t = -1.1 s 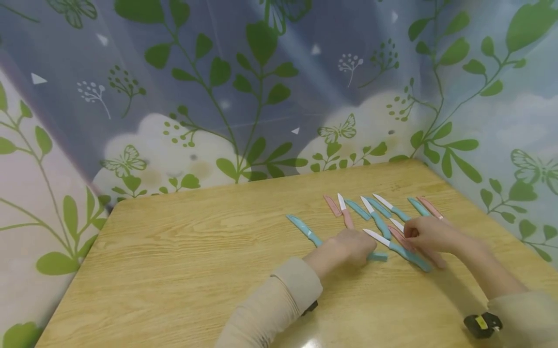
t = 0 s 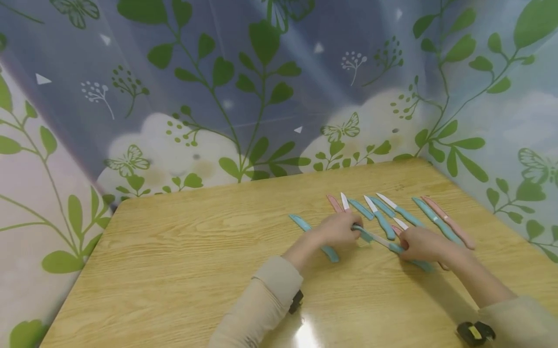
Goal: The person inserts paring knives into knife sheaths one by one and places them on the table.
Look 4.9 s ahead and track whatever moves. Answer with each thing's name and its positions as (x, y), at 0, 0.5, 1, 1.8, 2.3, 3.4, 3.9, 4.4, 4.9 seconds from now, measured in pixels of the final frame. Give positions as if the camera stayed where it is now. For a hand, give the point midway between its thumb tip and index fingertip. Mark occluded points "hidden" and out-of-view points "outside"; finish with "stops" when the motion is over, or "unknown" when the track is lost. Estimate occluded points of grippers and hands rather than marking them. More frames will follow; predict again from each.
blue paring knife: (395, 248) (392, 247) (383, 233) (360, 230) (359, 230) (337, 221) (336, 220) stops
blue knife sheath: (363, 232) (346, 213) (338, 204) (319, 200) (317, 199) (309, 188) (312, 190) (316, 192) (319, 195)
left hand: (357, 229) (346, 212) (335, 200) (317, 194) (314, 193) (311, 181) (314, 182) (316, 183) (320, 186)
right hand: (396, 249) (391, 250) (380, 238) (359, 235) (357, 234) (335, 224) (333, 222) stops

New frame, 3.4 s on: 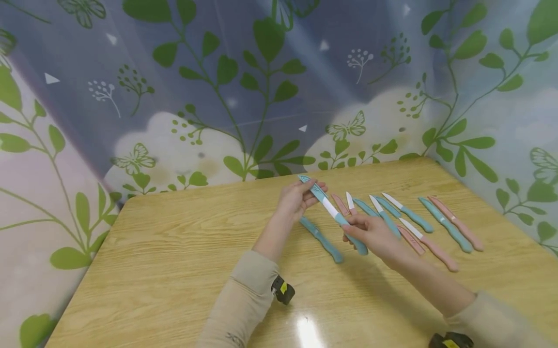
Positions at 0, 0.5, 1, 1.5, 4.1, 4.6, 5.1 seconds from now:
blue paring knife: (342, 221) (341, 220) (340, 218) (339, 215) hidden (403, 181) (408, 184)
blue knife sheath: (313, 188) (317, 189) (320, 191) (324, 194) hidden (392, 171) (393, 170)
left hand: (315, 180) (319, 182) (320, 182) (325, 185) (332, 210) (334, 204) (339, 207)

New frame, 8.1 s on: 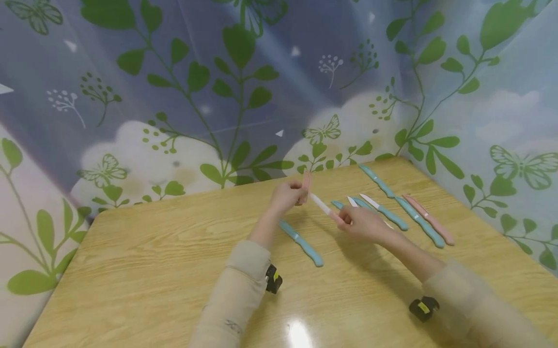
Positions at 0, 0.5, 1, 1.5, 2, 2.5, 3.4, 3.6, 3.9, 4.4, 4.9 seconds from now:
pink paring knife: (334, 217) (317, 225) (310, 225) (310, 221) (312, 215) (313, 214) stops
pink knife sheath: (306, 187) (284, 180) (280, 185) (279, 187) (283, 184) (287, 186) (292, 190) (292, 190) (294, 192) (296, 193) (300, 195)
left hand: (306, 188) (289, 181) (286, 184) (285, 183) (290, 182) (294, 184) (299, 189) (300, 190) (301, 192) (304, 192) (306, 193)
right hand: (336, 221) (320, 232) (312, 234) (308, 223) (311, 218) (311, 217) stops

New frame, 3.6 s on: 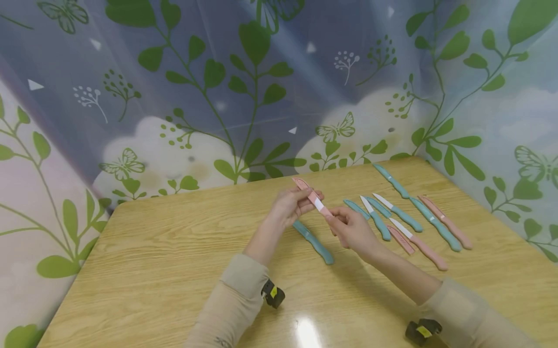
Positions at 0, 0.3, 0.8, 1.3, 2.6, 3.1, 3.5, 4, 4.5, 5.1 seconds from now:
pink paring knife: (325, 212) (325, 212) (327, 211) (328, 211) (402, 173) (410, 176) (401, 176) stops
pink knife sheath: (304, 188) (306, 189) (309, 191) (312, 193) (381, 159) (397, 165) (391, 168) stops
left hand: (312, 188) (313, 190) (316, 190) (318, 191) (350, 208) (364, 215) (373, 212) (377, 212) (382, 214) (383, 215)
right hand: (323, 215) (324, 214) (323, 213) (324, 212) (404, 184) (395, 174) (393, 178) (401, 184) (397, 201) (397, 213)

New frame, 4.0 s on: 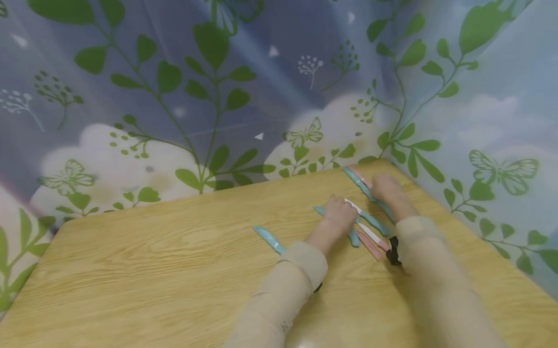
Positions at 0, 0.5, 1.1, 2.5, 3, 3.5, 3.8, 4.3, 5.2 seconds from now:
blue paring knife: (366, 216) (366, 216) (365, 215) (364, 215) (365, 215) (366, 213) (368, 211) (369, 209) (368, 204)
blue paring knife: (352, 235) (352, 235) (352, 235) (356, 237) (353, 239) (352, 241) (353, 241) (356, 237) (313, 229)
left hand: (346, 217) (352, 219) (352, 220) (347, 222) (352, 222) (353, 221) (357, 221) (361, 218) (310, 186)
right hand: (370, 187) (365, 205) (365, 217) (365, 216) (366, 216) (368, 215) (369, 214) (369, 211) (365, 211)

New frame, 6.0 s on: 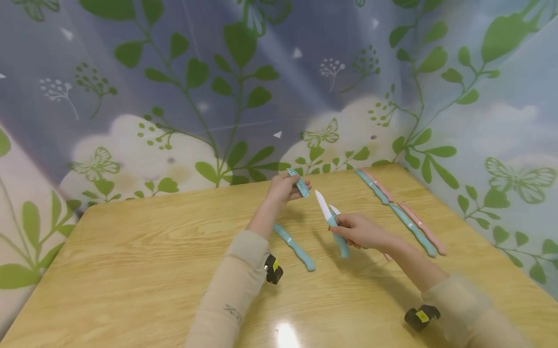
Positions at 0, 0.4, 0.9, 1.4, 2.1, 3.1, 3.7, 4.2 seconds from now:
blue paring knife: (332, 222) (322, 226) (315, 228) (309, 224) (305, 221) (307, 219) stops
blue knife sheath: (298, 183) (293, 186) (287, 190) (283, 188) (285, 188) (289, 192) (294, 194) (295, 195)
left hand: (300, 176) (296, 179) (291, 180) (288, 178) (289, 178) (293, 183) stops
right hand: (331, 230) (319, 231) (312, 231) (304, 225) (299, 222) (302, 221) stops

